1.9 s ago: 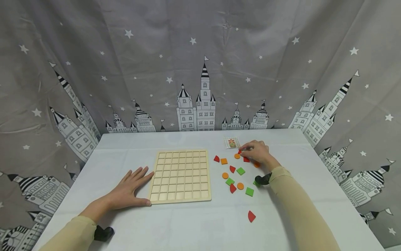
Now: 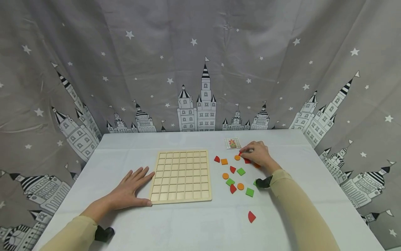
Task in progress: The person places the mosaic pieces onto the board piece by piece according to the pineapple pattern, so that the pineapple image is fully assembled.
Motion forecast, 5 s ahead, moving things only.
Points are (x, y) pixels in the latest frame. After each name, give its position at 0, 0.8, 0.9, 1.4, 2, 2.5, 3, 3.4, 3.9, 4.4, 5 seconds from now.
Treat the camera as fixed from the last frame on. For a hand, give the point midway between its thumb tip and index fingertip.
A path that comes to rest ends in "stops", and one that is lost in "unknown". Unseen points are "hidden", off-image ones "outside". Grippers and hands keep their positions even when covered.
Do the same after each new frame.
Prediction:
red triangle piece: (240, 153) (228, 151) (221, 151) (192, 155) (184, 159) stops
right hand: (233, 154) (221, 151) (215, 151) (186, 155) (178, 159) (175, 160) (175, 160) (176, 157) (198, 150) (233, 154) (256, 161)

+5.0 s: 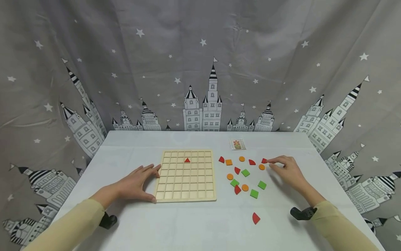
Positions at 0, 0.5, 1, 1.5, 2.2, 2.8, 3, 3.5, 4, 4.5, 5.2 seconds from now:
right hand: (261, 163) (267, 166) (269, 167) (267, 165) (257, 159) (259, 160) stops

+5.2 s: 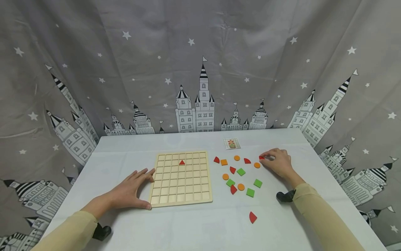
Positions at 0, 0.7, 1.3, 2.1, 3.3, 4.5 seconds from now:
red quarter-circle piece: (262, 158) (262, 158) (263, 160) (262, 162) (250, 155) (190, 167)
right hand: (254, 158) (253, 157) (255, 159) (255, 161) (239, 157) (180, 168)

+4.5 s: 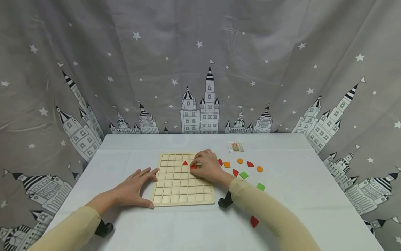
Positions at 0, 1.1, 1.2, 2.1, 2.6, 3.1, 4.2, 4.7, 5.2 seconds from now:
orange square piece: (227, 165) (227, 165) (227, 165) (227, 165) (227, 165) (227, 165) (227, 165) (222, 163) (197, 165)
right hand: (183, 168) (182, 167) (182, 166) (235, 159) (252, 166) (230, 162) (221, 165) (216, 163) (192, 166)

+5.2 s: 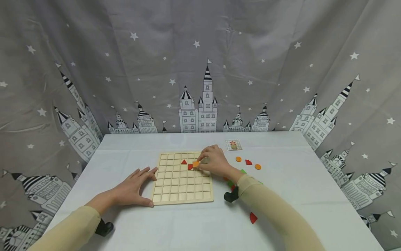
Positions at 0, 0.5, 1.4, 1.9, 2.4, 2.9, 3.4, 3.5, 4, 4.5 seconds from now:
orange square piece: (196, 164) (185, 166) stops
right hand: (190, 164) (179, 167) (179, 167) (181, 165) (196, 163) (224, 158) (245, 159) (248, 160) (258, 161) (244, 161)

